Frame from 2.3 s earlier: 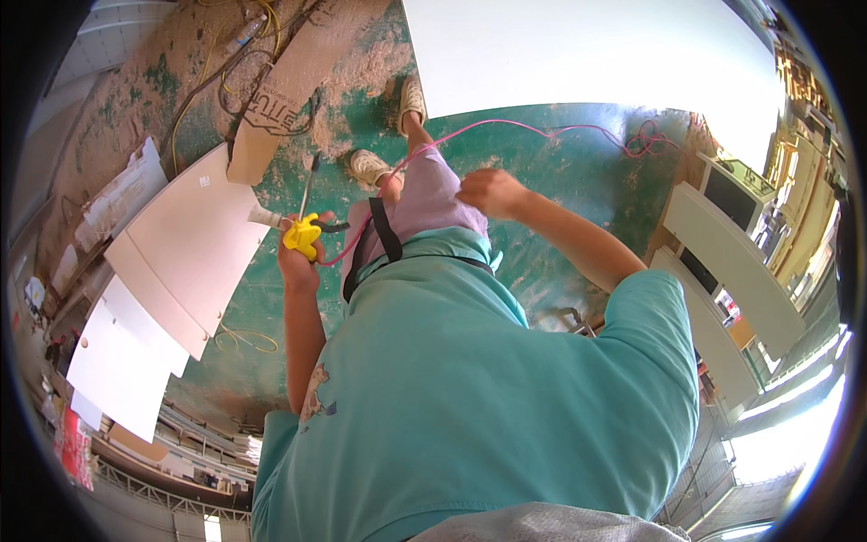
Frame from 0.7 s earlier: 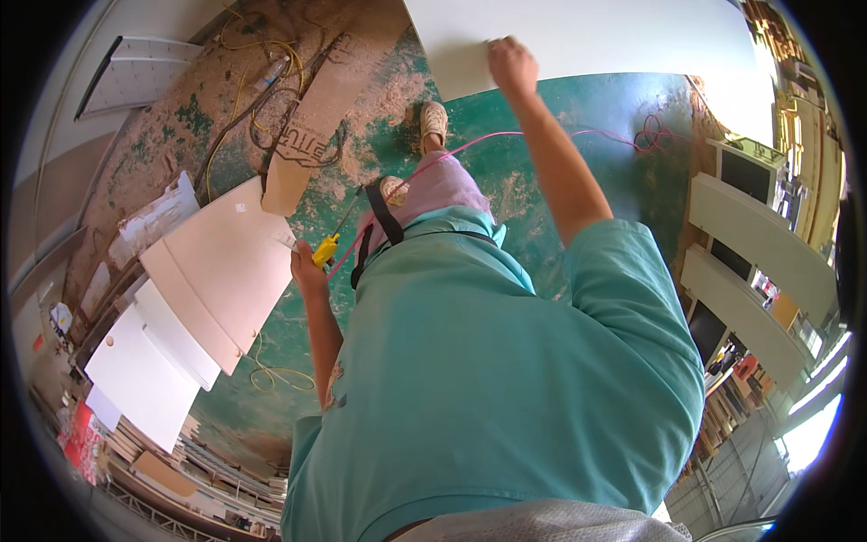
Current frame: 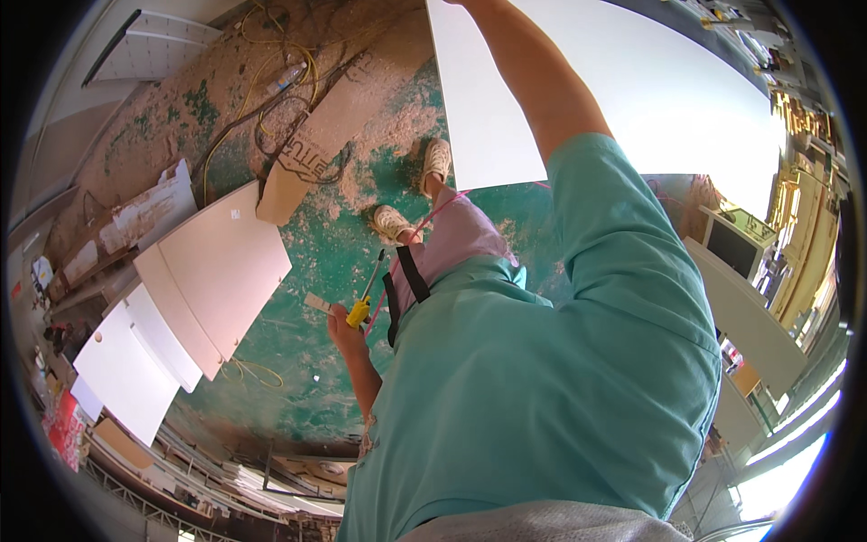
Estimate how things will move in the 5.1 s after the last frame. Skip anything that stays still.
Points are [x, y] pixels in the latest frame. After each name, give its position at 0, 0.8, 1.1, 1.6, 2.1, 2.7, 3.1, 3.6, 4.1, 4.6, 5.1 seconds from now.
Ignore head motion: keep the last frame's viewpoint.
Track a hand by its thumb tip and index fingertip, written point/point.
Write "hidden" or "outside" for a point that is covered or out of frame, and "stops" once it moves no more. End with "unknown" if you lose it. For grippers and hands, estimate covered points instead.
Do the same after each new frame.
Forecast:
yellow air blow gun with pink hose: [358, 313] [376, 260] [376, 189] [472, 191] [518, 172] [635, 151] [689, 174] [698, 166] [734, 151] [773, 128] [784, 178]
white glue tube: [318, 304] [347, 232] [342, 175] [443, 161] [492, 144] [633, 124] [690, 145] [699, 138] [729, 135] [759, 121] [673, 114]
thin metal blade: hidden [542, 208] [581, 229] [562, 111] [661, 93] [721, 63] [762, 132] [765, 146] hidden hidden hidden
left hand: [334, 303]/[344, 310] [356, 243]/[364, 249] [359, 181]/[370, 187] [461, 171]/[461, 173] [506, 153]/[507, 160] [639, 132]/[632, 147] [693, 155]/[687, 164] [702, 148]/[696, 156] [732, 141]/[727, 148] [765, 129]/[762, 125] [677, 119]/[669, 120]
right hand: outside [537, 211]/[541, 202] [579, 228]/[579, 221] [572, 119]/[564, 113] [665, 105]/[662, 98] [721, 67]/[719, 66] [761, 133]/[760, 131] [764, 145]/[762, 143] unknown

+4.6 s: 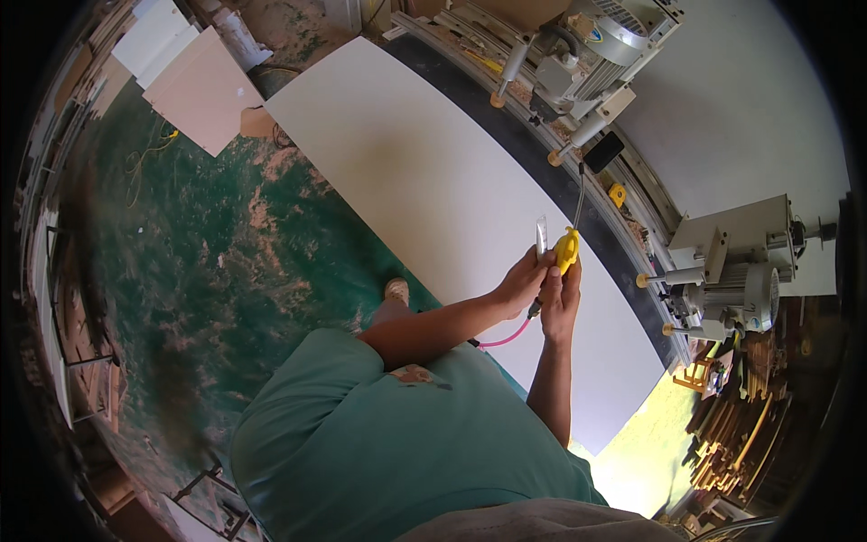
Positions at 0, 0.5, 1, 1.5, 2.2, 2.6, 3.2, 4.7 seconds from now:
yellow air blow gun with pink hose: [566, 249] [607, 425] [622, 443] [594, 366] [598, 358] stops
white glue tube: [542, 236] [447, 219] [515, 282] [501, 251] [591, 354] [620, 390] [668, 378] [667, 371]
left hand: [550, 249]/[555, 259] [448, 226]/[438, 222] [515, 293]/[505, 287] [505, 264]/[493, 267] [580, 346]/[580, 337] [620, 369]/[609, 372] [668, 368]/[665, 364] [671, 364]/[662, 366]
right hand: [558, 270]/[569, 248] [593, 425]/[595, 422] [611, 451]/[617, 446] [583, 374]/[584, 359] [592, 344]/[584, 343] [628, 379]/[622, 378] [667, 374]/[668, 370] [674, 369]/[671, 364]

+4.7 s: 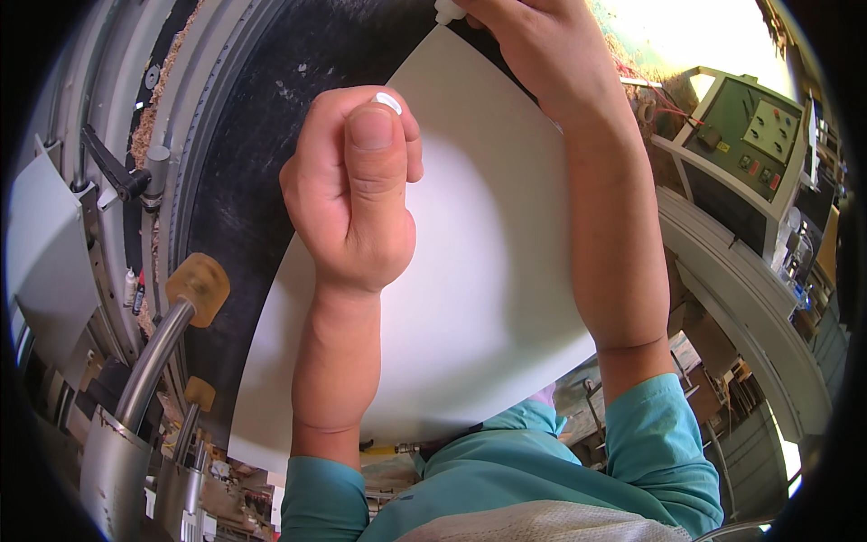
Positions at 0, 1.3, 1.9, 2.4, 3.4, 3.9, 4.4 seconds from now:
white glue tube: [451, 9] [503, 41] [492, 46] [468, 66] [435, 62] [441, 32] outside
left hand: [364, 123]/[405, 130] [375, 112]/[407, 111] [395, 116]/[361, 88] [318, 150]/[370, 146] [327, 187]/[363, 144] [345, 209]/[373, 192] [396, 117]/[385, 148]
right hand: outside [464, 135]/[427, 72] [404, 115]/[409, 57] [388, 150]/[395, 87] [402, 129]/[389, 72] [417, 44]/outside outside

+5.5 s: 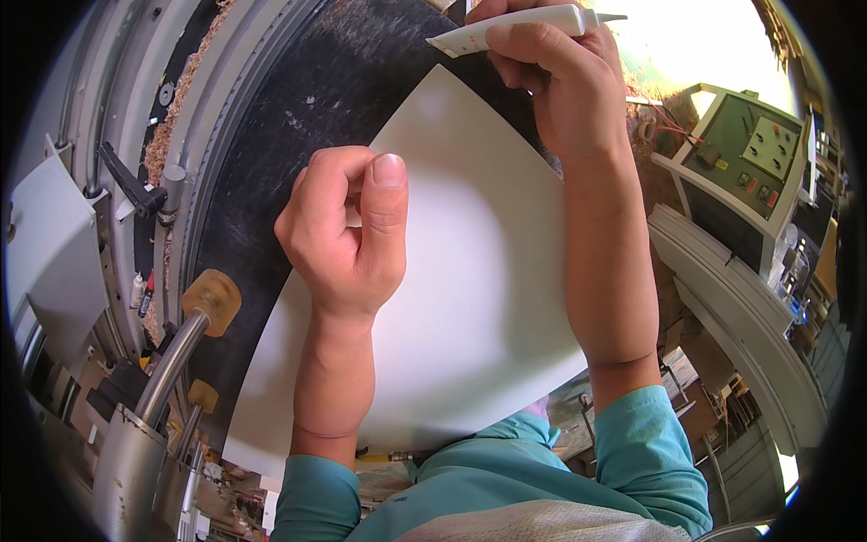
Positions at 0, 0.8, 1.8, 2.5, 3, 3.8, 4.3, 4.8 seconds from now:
yellow air blow gun with pink hose: [373, 458] [373, 458] [373, 458] [373, 458] [373, 458] [424, 466] [628, 412] [670, 412]
white glue tube: [515, 28] [502, 31] [639, 279] hidden hidden hidden hidden hidden
left hand: [392, 158]/[381, 179] [388, 160]/[380, 178] [395, 236]/[383, 234] [334, 454]/[336, 448] [329, 447]/[317, 449] [326, 448]/[316, 451] [395, 421]/[376, 420] [406, 437]/[392, 433]
right hand: [496, 49]/[481, 36] [484, 55]/[471, 46] [616, 271]/[637, 229] unknown

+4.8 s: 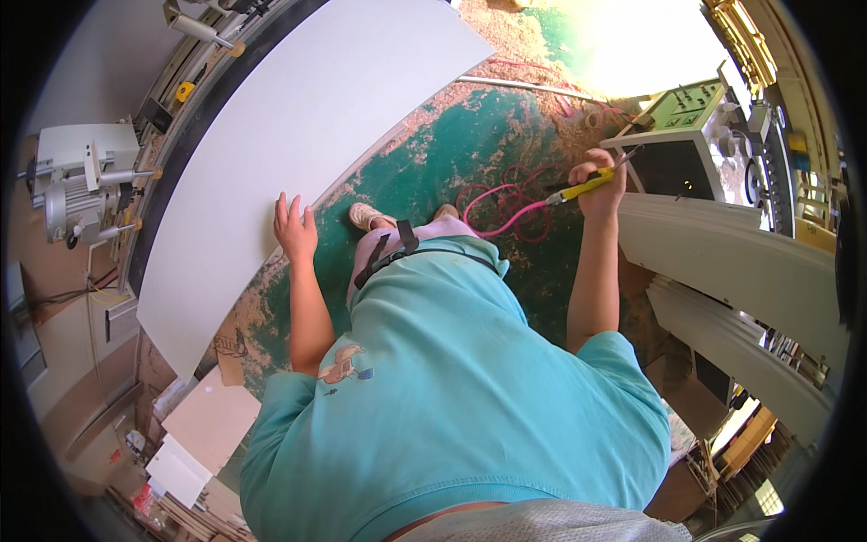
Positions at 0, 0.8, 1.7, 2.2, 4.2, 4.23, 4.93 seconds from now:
yellow air blow gun with pink hose: [591, 182] [329, 198] [192, 241] [286, 164] [292, 310] [282, 306] [244, 391]
thin metal blade: hidden hidden hidden [409, 75] [345, 163] [316, 157] [193, 298]
left hand: [307, 209]/[298, 198] [325, 245]/[314, 233] [201, 228]/[206, 222] [299, 161]/[305, 172] [293, 304]/[294, 311] [288, 308]/[291, 314] [243, 386]/[248, 383]
right hand: [620, 155]/[590, 153] [284, 239]/[285, 209] unknown

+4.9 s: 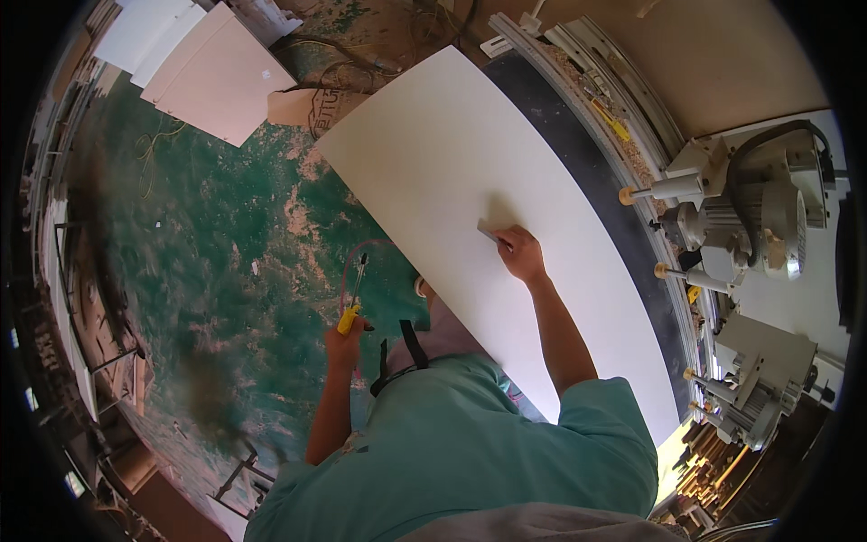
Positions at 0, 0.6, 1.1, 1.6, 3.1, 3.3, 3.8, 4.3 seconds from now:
yellow air blow gun with pink hose: [348, 318] [264, 254] [233, 194] [250, 190] [214, 184] [237, 173] [307, 253] [421, 306]
thin metal blade: [490, 233] [463, 51] [427, 79] [386, 118] hidden hidden [406, 340] [656, 364]
left hand: [356, 318]/[362, 324] [271, 247]/[279, 255] [240, 191]/[249, 199] [258, 189]/[262, 196] [219, 188]/[216, 195] [237, 183]/[233, 188] [300, 266]/[302, 250] [422, 327]/[422, 324]
right hand: [504, 241]/[498, 233] [473, 52]/[471, 47] [299, 209]/[294, 206] [391, 124]/[389, 119] [361, 164]/[364, 162] [287, 232]/[289, 229] [400, 344]/[409, 344] [648, 378]/[654, 373]

